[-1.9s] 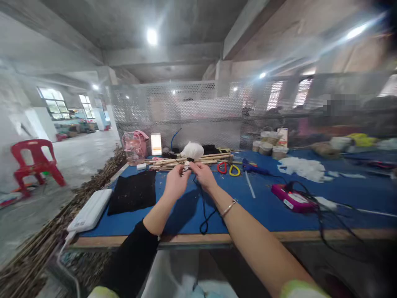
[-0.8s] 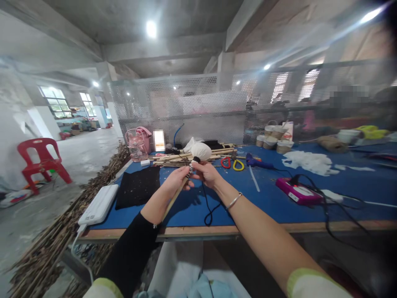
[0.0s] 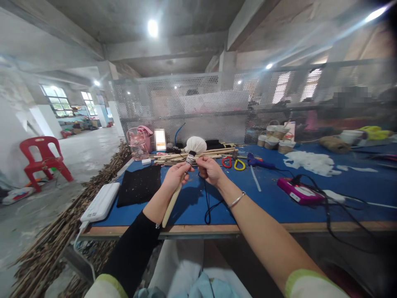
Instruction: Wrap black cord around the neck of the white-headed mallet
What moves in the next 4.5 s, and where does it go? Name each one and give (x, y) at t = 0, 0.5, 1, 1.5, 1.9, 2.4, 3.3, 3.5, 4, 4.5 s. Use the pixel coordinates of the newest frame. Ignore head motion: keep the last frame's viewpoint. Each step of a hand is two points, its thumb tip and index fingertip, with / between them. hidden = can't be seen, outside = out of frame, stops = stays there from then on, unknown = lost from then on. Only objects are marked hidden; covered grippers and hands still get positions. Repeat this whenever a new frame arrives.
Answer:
white-headed mallet with wooden handle: (188, 163) (196, 177) (187, 170) (187, 172) (191, 178) (189, 171) (188, 168) (188, 168) (193, 178) (188, 171)
black cord: (207, 201) (208, 200) (208, 198) (206, 195) (205, 197) (204, 192) (203, 193) (203, 193) (203, 193) (205, 188)
left hand: (192, 164)/(192, 166) (195, 170)/(204, 174) (194, 170)/(190, 165) (193, 166)/(191, 163) (192, 170)/(197, 175) (196, 172)/(192, 171) (194, 168)/(191, 168) (194, 168)/(192, 167) (194, 170)/(201, 176) (194, 169)/(191, 168)
right hand: (195, 160)/(201, 163) (199, 165)/(200, 166) (192, 164)/(196, 170) (193, 161)/(198, 167) (191, 166)/(195, 171) (194, 162)/(199, 172) stops

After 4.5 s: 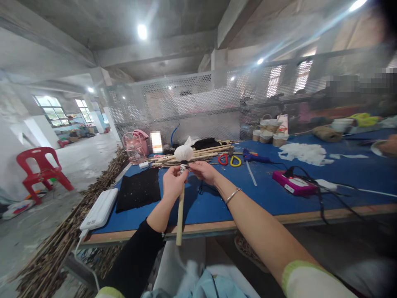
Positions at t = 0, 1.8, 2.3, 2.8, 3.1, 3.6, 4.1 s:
white-headed mallet with wooden handle: (183, 171) (148, 175) (144, 172) (151, 184) (157, 203) (100, 231) hidden
black cord: (200, 187) (234, 210) (210, 207) (193, 205) (192, 222) (220, 192) (217, 209)
left hand: (189, 170)/(186, 168) (151, 158)/(150, 162) (147, 156)/(151, 157) (155, 162)/(154, 168) (160, 180)/(161, 187) (94, 217)/(102, 221) unknown
right hand: (188, 165)/(194, 169) (276, 236)/(281, 246) unknown

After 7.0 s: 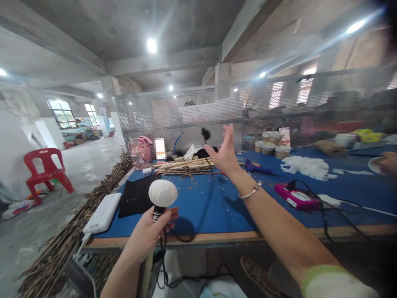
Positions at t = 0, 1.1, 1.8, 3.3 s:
white-headed mallet with wooden handle: (158, 217) (178, 217) (182, 224) (183, 224)
black cord: hidden (219, 240) (225, 254) (215, 271)
left hand: (172, 213)/(174, 210) (179, 194)/(185, 205) (187, 211)/(184, 215) (189, 219)/(184, 217)

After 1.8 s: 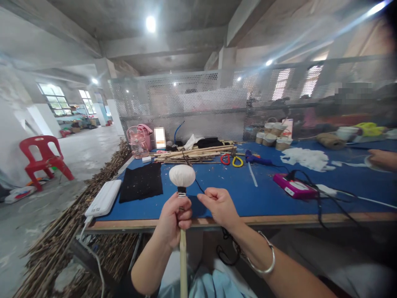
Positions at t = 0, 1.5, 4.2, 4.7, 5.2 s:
white-headed mallet with wooden handle: (182, 207) (184, 207) (185, 146) (185, 160) (188, 167)
black cord: (223, 233) (214, 248) (199, 201) (206, 200) (205, 200)
left hand: (188, 194)/(184, 199) (190, 202)/(185, 201) (189, 150)/(186, 156) (191, 150)/(190, 160) (191, 153)/(194, 163)
right hand: (200, 194)/(217, 203) (192, 195)/(210, 208) (193, 158)/(189, 156) (190, 156)/(194, 161) (194, 153)/(197, 159)

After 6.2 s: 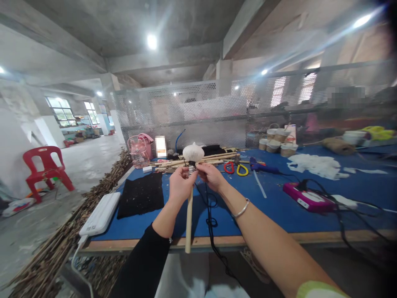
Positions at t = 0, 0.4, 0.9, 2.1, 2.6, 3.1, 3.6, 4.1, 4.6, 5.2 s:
left hand: (197, 171)/(193, 170) (197, 170)/(193, 170) (195, 171)/(200, 182) (195, 175)/(191, 172) (195, 175)/(191, 172) (191, 173)/(187, 169) (193, 174)/(188, 171) (193, 172)/(187, 170) (194, 170)/(197, 173) (192, 169)/(191, 172)

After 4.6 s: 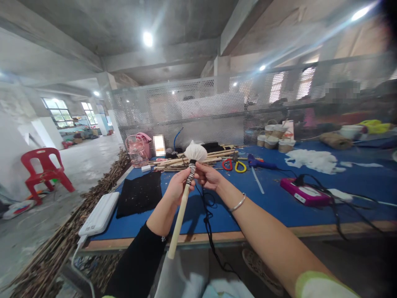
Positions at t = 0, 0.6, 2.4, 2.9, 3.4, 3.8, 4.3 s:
right hand: (195, 163)/(197, 170) (191, 168)/(193, 171) (193, 166)/(201, 173) (193, 165)/(201, 173) (191, 166)/(199, 173) (188, 167)/(192, 173) (188, 168)/(193, 170)

